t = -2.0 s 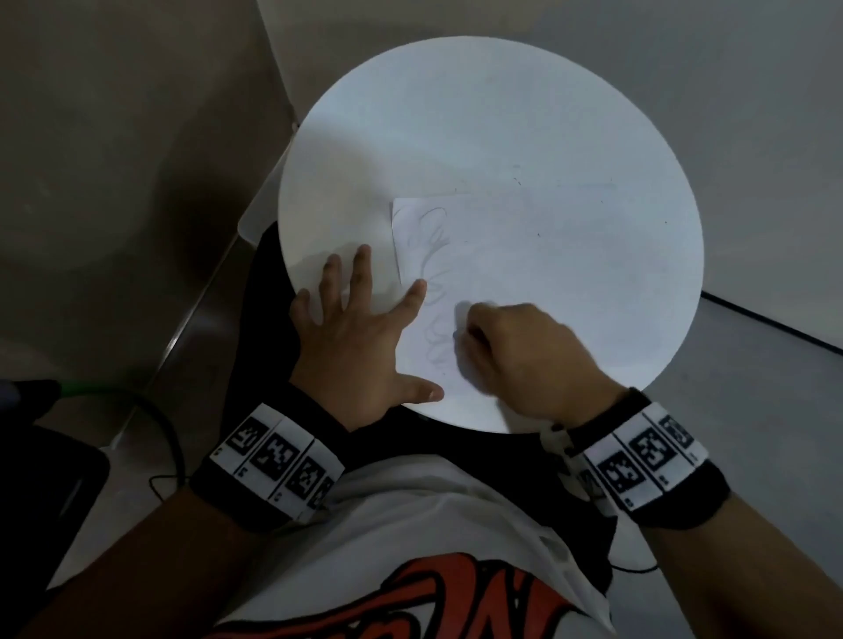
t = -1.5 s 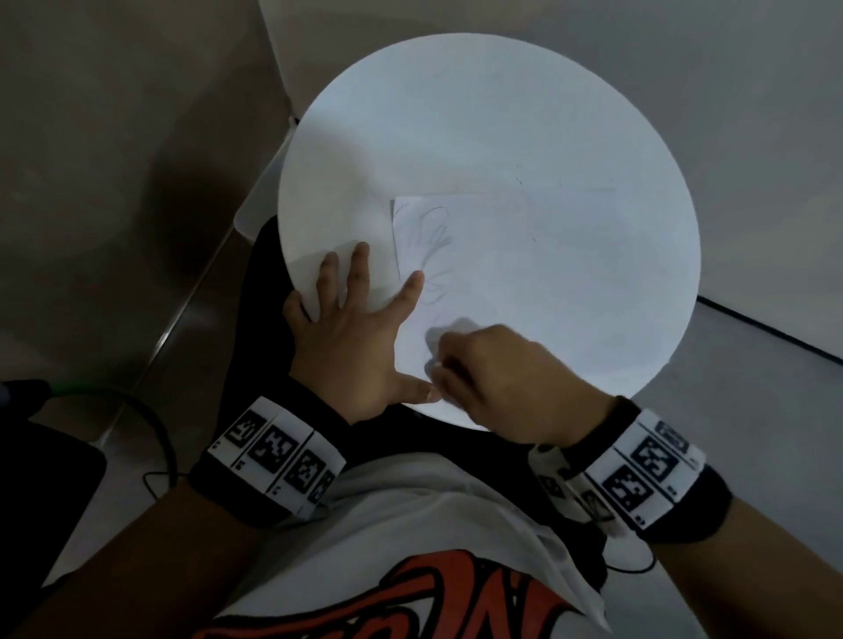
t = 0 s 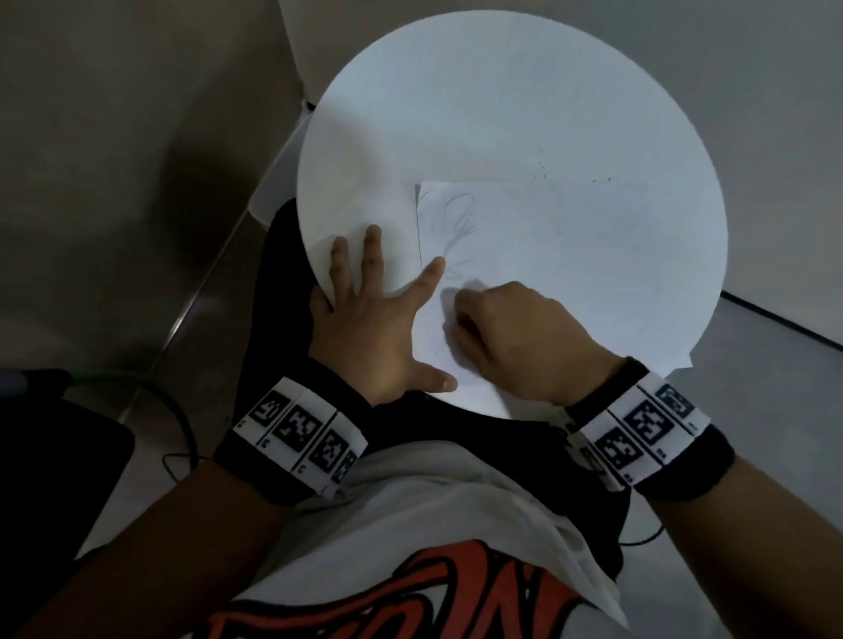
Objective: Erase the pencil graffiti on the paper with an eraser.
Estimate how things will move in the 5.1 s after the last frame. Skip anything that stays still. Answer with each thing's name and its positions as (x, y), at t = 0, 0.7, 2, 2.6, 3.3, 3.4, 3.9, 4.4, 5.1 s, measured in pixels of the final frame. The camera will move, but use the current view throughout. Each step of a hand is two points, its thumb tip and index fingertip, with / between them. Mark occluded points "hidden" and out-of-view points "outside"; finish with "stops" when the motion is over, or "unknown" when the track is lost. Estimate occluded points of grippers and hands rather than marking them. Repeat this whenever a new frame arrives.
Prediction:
left hand: (454, 384)/(440, 255) (457, 381)/(440, 252) (459, 384)/(441, 253) (460, 394)/(442, 253) (473, 355)/(446, 264) (466, 349)/(452, 256) (457, 365)/(459, 240) (468, 359)/(463, 234) (469, 357)/(464, 232)
right hand: (447, 330)/(471, 336) (446, 319)/(470, 327) (474, 298)/(476, 322) (499, 275)/(504, 277) (531, 249)/(539, 276) (493, 283)/(515, 302) (483, 308)/(490, 309) (481, 293)/(490, 300) (489, 298)/(487, 303)

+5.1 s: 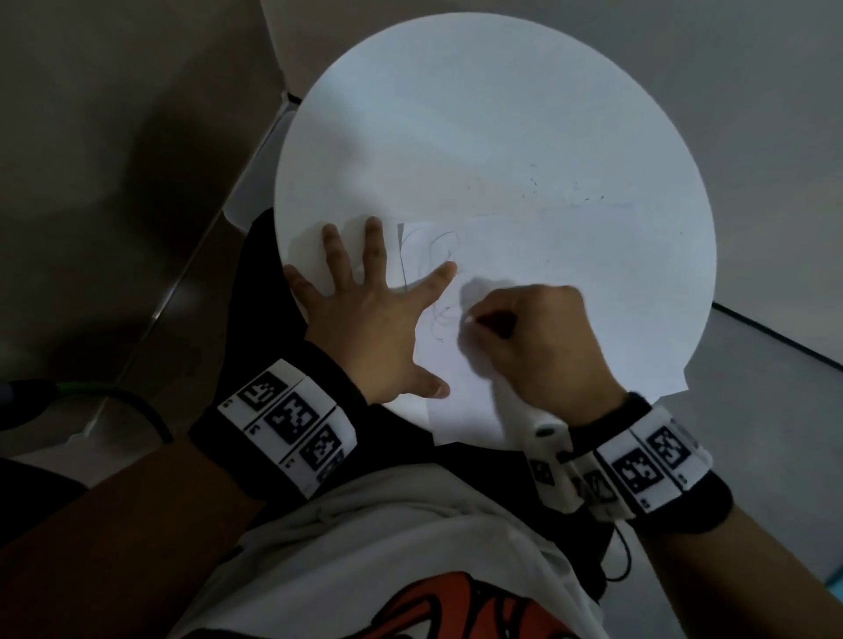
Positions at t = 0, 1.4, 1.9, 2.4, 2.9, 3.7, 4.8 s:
small white eraser: (468, 318) (465, 279) (438, 313) (438, 328) (445, 314) hidden hidden
white paper sheet with pencil scribbles: (537, 312) (537, 312) (537, 312) (537, 312) (537, 312) (546, 340) (541, 348)
left hand: (453, 385)/(450, 255) (446, 390)/(445, 255) (445, 395)/(437, 251) (444, 395)/(437, 251) (443, 394)/(435, 246) (427, 424)/(429, 264) (453, 383)/(432, 260)
right hand: (474, 326)/(473, 332) (466, 281)/(466, 285) (437, 324)/(437, 324) (440, 339)/(439, 341) (449, 319)/(444, 318) (505, 267)/(502, 267) (424, 343)/(457, 368)

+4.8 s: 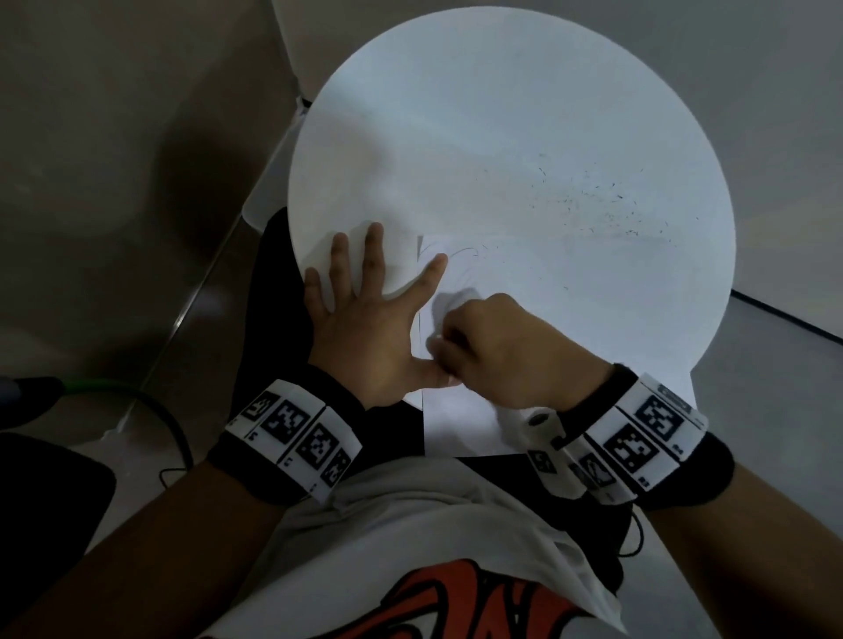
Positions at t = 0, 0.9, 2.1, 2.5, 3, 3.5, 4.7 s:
left hand: (465, 372)/(441, 250) (469, 371)/(442, 248) (471, 371)/(444, 247) (469, 376)/(445, 250) (451, 332)/(459, 222) (457, 327)/(458, 218) (456, 318)/(441, 188)
right hand: (435, 332)/(467, 355) (451, 302)/(482, 330) (490, 250)/(509, 286) (504, 252)/(531, 283) (490, 254)/(512, 281) (481, 238)/(503, 263) (577, 235)/(586, 269)

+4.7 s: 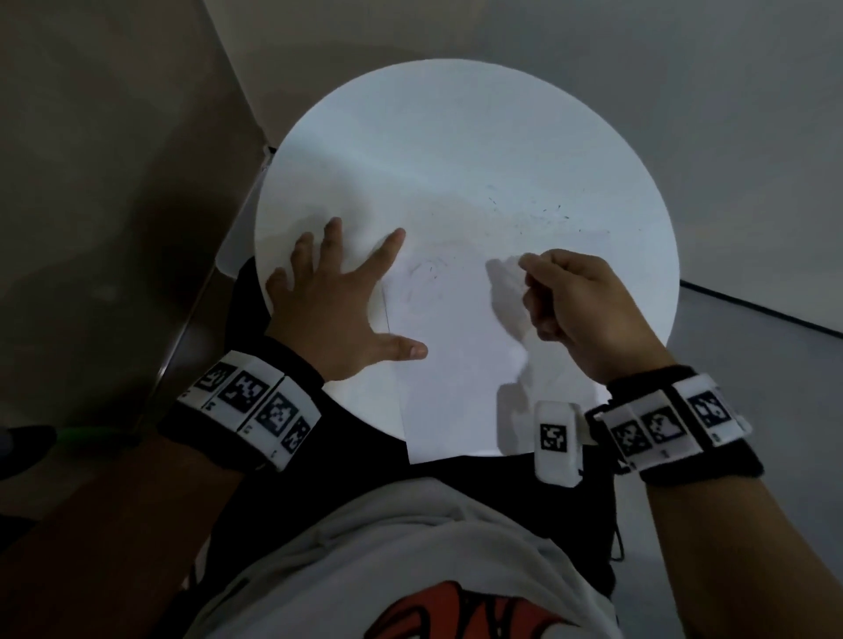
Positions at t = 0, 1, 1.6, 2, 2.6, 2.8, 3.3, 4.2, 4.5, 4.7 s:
small white eraser: hidden hidden hidden hidden hidden (531, 359) (480, 325) (397, 271) (402, 273) hidden
white paper sheet with pencil scribbles: (508, 343) (510, 323) (502, 316) stops
left hand: (426, 347)/(399, 227) (456, 417)/(442, 292) (462, 431)/(440, 289) (460, 431)/(441, 289) (462, 425)/(438, 287) (463, 423)/(437, 282) (449, 414)/(395, 272) (443, 415)/(361, 273) (447, 411)/(353, 273) (445, 409)/(350, 275)
right hand: (528, 258)/(539, 289) (506, 390)/(536, 422) (490, 396)/(515, 418) (508, 389)/(533, 412) (514, 414)/(526, 433) (525, 364)/(542, 396) (498, 335)/(487, 352) (404, 254)/(395, 273) (407, 248)/(395, 266) (424, 207)/(416, 221)

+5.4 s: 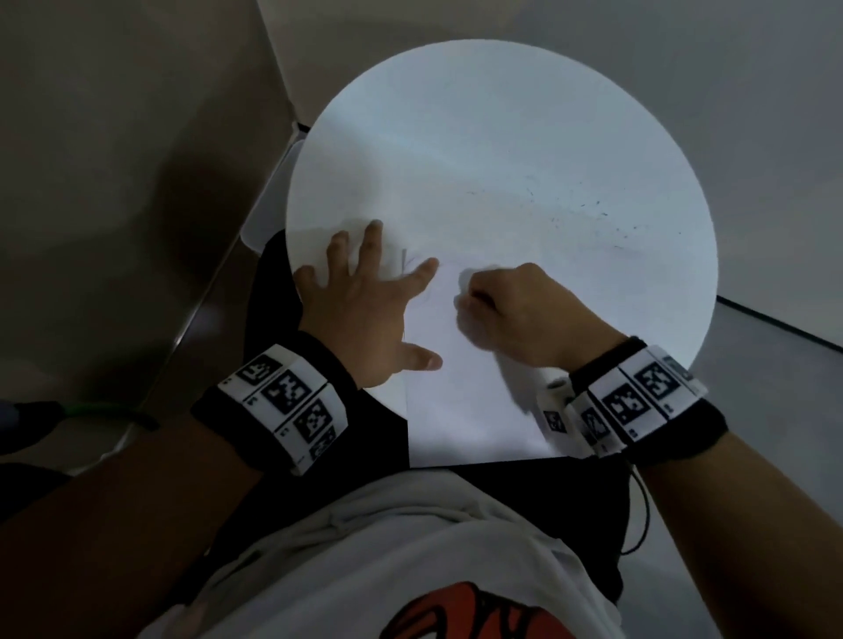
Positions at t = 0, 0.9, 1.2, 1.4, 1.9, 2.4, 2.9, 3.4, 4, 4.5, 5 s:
left hand: (442, 357)/(433, 254) (448, 378)/(382, 230) (445, 380)/(443, 255) (444, 381)/(441, 258) (444, 382)/(440, 256) (443, 382)/(439, 256) (444, 381)/(440, 256) (443, 381)/(437, 255) (446, 377)/(418, 247) stops
right hand: (468, 293)/(494, 313) (439, 272)/(422, 283) (470, 276)/(474, 314) (481, 273)/(505, 302) (473, 280)/(498, 305) (471, 250)/(491, 281) (468, 262)/(489, 294) (459, 252)/(480, 283) (453, 258)/(472, 290) (444, 254)/(466, 289) (425, 272)/(451, 302)

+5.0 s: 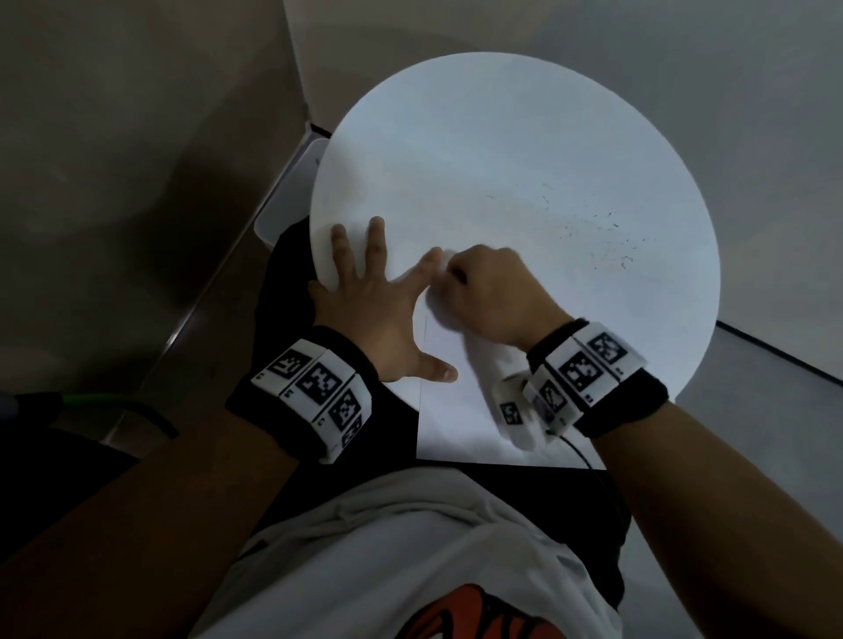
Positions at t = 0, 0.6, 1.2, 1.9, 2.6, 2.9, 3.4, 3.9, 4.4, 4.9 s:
small white eraser: hidden hidden hidden hidden (429, 280) (415, 284) (475, 354) (463, 347) (419, 277) (419, 237)
left hand: (457, 376)/(437, 248) (460, 370)/(435, 242) (458, 372)/(434, 243) (454, 368)/(399, 231) (454, 366)/(400, 233) (453, 366)/(400, 233) (453, 368)/(400, 235) (450, 349)/(433, 252) (436, 305)/(346, 206) (437, 307)/(350, 205)
right hand: (445, 269)/(469, 300) (446, 277)/(475, 302) (449, 285)/(481, 307) (432, 266)/(458, 283) (433, 285)/(469, 290) (417, 284)/(452, 293) (483, 224)/(507, 254) (474, 351)/(478, 351) (426, 272)/(440, 282) (423, 233)/(436, 240)

